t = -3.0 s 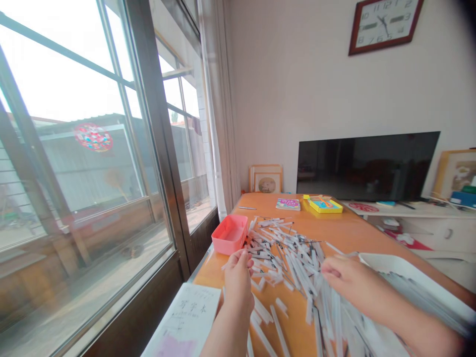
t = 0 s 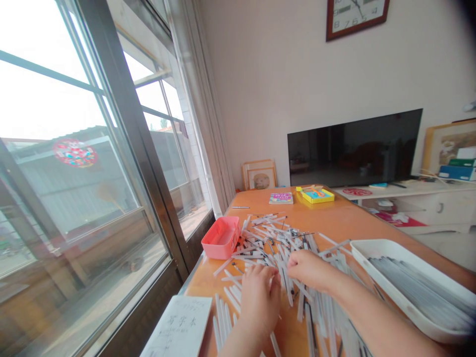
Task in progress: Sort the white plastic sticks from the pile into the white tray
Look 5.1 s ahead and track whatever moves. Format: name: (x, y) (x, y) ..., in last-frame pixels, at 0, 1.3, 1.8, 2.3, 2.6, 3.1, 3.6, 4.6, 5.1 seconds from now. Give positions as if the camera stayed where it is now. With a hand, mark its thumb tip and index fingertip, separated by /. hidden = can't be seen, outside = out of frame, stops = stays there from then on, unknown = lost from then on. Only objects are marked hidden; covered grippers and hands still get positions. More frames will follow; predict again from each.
translucent white pen barrel: hidden (281, 282) (277, 278) (261, 271) (253, 268) (244, 268) (238, 265) (238, 266) (250, 272)
thin pen refill: hidden (290, 232) (280, 248) hidden hidden hidden hidden hidden hidden
left hand: (280, 278)/(283, 278) (287, 275)/(291, 272) (281, 270)/(287, 268) (264, 259)/(270, 260) (253, 256)/(259, 252) (244, 254)/(250, 253) (237, 255)/(244, 252) (238, 255)/(244, 253) (252, 259)/(258, 259)
right hand: (292, 274)/(293, 277) (288, 232)/(295, 206) (279, 242)/(277, 229) (282, 257)/(278, 260) (286, 281)/(279, 283) (290, 266)/(284, 267) (261, 271)/(259, 275) (255, 276)/(256, 277) (273, 268)/(270, 265)

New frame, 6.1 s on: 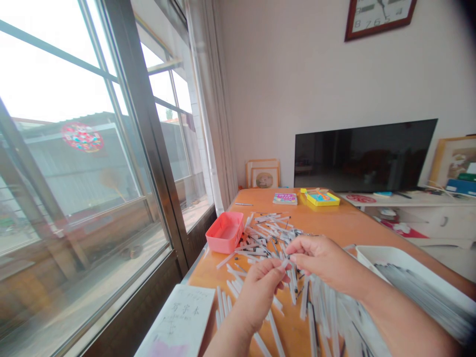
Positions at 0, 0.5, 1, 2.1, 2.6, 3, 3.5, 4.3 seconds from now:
left hand: (287, 269)/(292, 276) (286, 269)/(292, 278) (286, 272)/(291, 281) stops
right hand: (294, 259)/(289, 261) (295, 262)/(289, 265) (293, 263)/(290, 267) (287, 256)/(300, 270) (286, 256)/(300, 271) (289, 258)/(299, 271) (288, 255)/(295, 268) (287, 255)/(293, 268)

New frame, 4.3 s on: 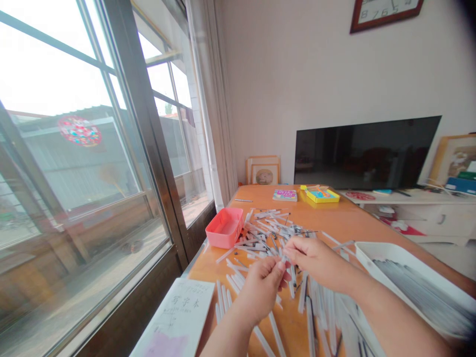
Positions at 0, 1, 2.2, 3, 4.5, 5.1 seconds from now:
translucent white pen barrel: (283, 261) (256, 248) (233, 254) (232, 253) (263, 258) (276, 266)
left hand: (285, 263)/(290, 279) (262, 248)/(264, 251) (226, 240)/(229, 246) (227, 241)/(229, 248) (258, 246)/(254, 253) (267, 251)/(267, 258)
right hand: (287, 250)/(293, 262) (288, 243)/(289, 253) (275, 257)/(269, 257) (262, 251)/(261, 252) (300, 284)/(302, 287) (299, 282)/(295, 284)

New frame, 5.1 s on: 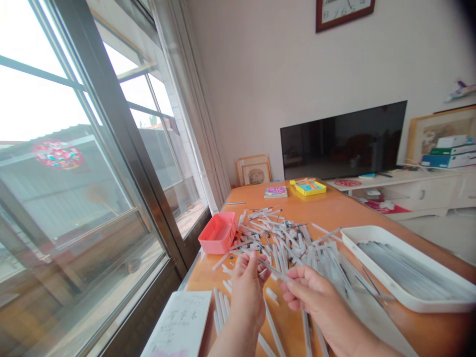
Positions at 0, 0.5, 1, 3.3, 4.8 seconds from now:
left hand: (256, 252)/(257, 259) (264, 255)/(263, 262) (267, 257)/(264, 264) (229, 249)/(226, 250) (223, 251)/(219, 252)

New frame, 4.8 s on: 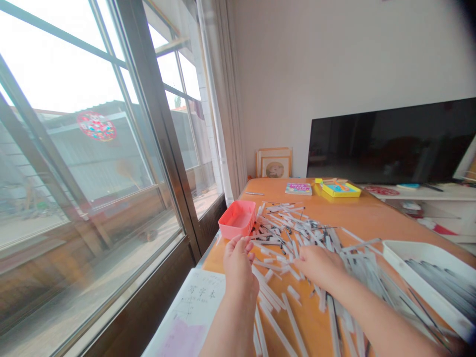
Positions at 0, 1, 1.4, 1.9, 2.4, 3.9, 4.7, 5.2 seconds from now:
translucent white pen barrel: hidden (269, 287) (276, 266) (286, 249) (255, 239) (283, 257) (283, 258) (278, 256)
thin pen refill: hidden hidden hidden hidden hidden (303, 217) (286, 246) hidden
left hand: (246, 238)/(242, 238) (234, 237)/(230, 236) (262, 241)/(260, 236) (286, 256)/(285, 251) (260, 238)/(259, 238) (287, 258)/(288, 257) (289, 258)/(289, 254) (284, 253)/(283, 252)
right hand: (300, 259)/(304, 264) (284, 303)/(282, 304) (296, 279)/(297, 283) (299, 244)/(302, 254) (302, 251)/(300, 254) (303, 216)/(306, 216) (290, 235)/(284, 216) (297, 244)/(289, 244)

